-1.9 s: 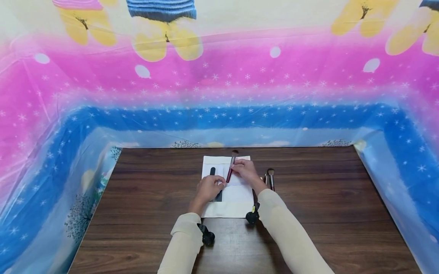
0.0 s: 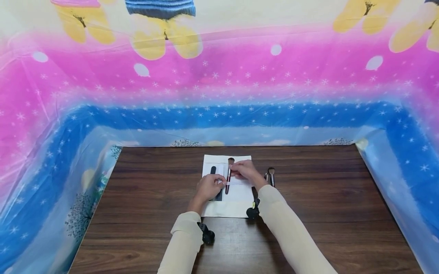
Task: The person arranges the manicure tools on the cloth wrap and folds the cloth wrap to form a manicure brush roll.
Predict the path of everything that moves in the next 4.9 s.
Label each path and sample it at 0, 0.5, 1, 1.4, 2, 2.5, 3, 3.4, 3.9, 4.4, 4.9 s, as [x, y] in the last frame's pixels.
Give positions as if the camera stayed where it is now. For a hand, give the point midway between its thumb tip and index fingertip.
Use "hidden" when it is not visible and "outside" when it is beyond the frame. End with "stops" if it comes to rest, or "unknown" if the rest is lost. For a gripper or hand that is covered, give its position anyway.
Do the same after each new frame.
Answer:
left hand: [222, 180] [222, 180] [223, 180] [223, 179] [231, 178] [230, 182] stops
right hand: [225, 165] [225, 175] [226, 178] [227, 178] [233, 164] [235, 163] [250, 158] [267, 157] [269, 171] [266, 176] [266, 176]

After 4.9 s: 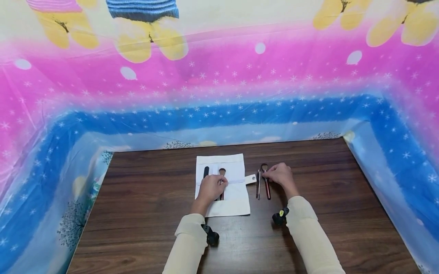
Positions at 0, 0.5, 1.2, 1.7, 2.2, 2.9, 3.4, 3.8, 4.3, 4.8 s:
red-handled fluffy brush: [266, 182] [267, 180] [265, 165] [249, 161] [236, 162] [231, 164] [231, 164] [229, 169] stops
right hand: [259, 173] [261, 171] [260, 157] [245, 153] [233, 154] [229, 157] [228, 159] [226, 163] [226, 164] [225, 160]

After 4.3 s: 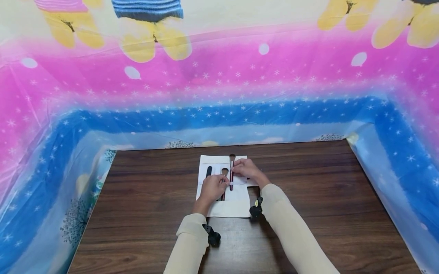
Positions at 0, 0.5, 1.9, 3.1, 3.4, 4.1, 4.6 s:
red-handled fluffy brush: [232, 172] [232, 172] [232, 184] stops
right hand: [228, 165] [227, 160] [229, 176] [259, 169] [257, 177] stops

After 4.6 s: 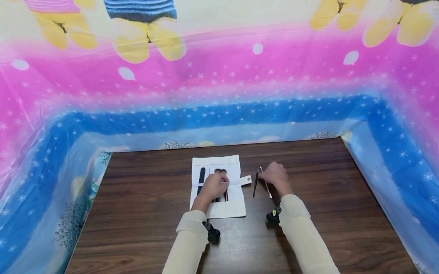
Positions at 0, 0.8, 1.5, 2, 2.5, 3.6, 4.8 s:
thin white stick tool: [265, 183] [262, 174] [244, 164] [233, 164] [232, 168] [231, 175] [231, 185]
right hand: [257, 175] [255, 166] [238, 156] [229, 156] [228, 161] [225, 161] [227, 176]

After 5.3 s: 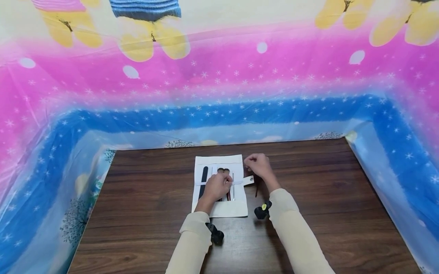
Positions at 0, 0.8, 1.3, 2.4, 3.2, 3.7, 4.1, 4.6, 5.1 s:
thin dark red brush: [257, 186] [259, 184] [261, 185] [257, 172] [242, 158] [241, 168] [240, 170] [238, 174] [239, 176]
right hand: [240, 160] [253, 175] [254, 174] [251, 159] [239, 150] [236, 160] stops

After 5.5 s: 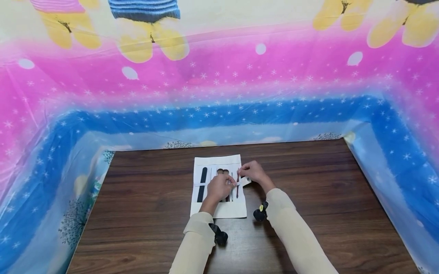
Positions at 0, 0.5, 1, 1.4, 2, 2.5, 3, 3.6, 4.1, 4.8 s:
white cloth wrap: [219, 186] [219, 186] [219, 186] [219, 186] [219, 187] [231, 188] [240, 185] [243, 187] stops
left hand: [231, 182] [231, 182] [222, 173] [193, 158] [195, 159] [196, 169] [203, 186] [209, 206] [205, 201] [211, 200]
right hand: [234, 170] [234, 176] [243, 171] [247, 190] [238, 211] [258, 195] [267, 169] [264, 161] [269, 191] [266, 200]

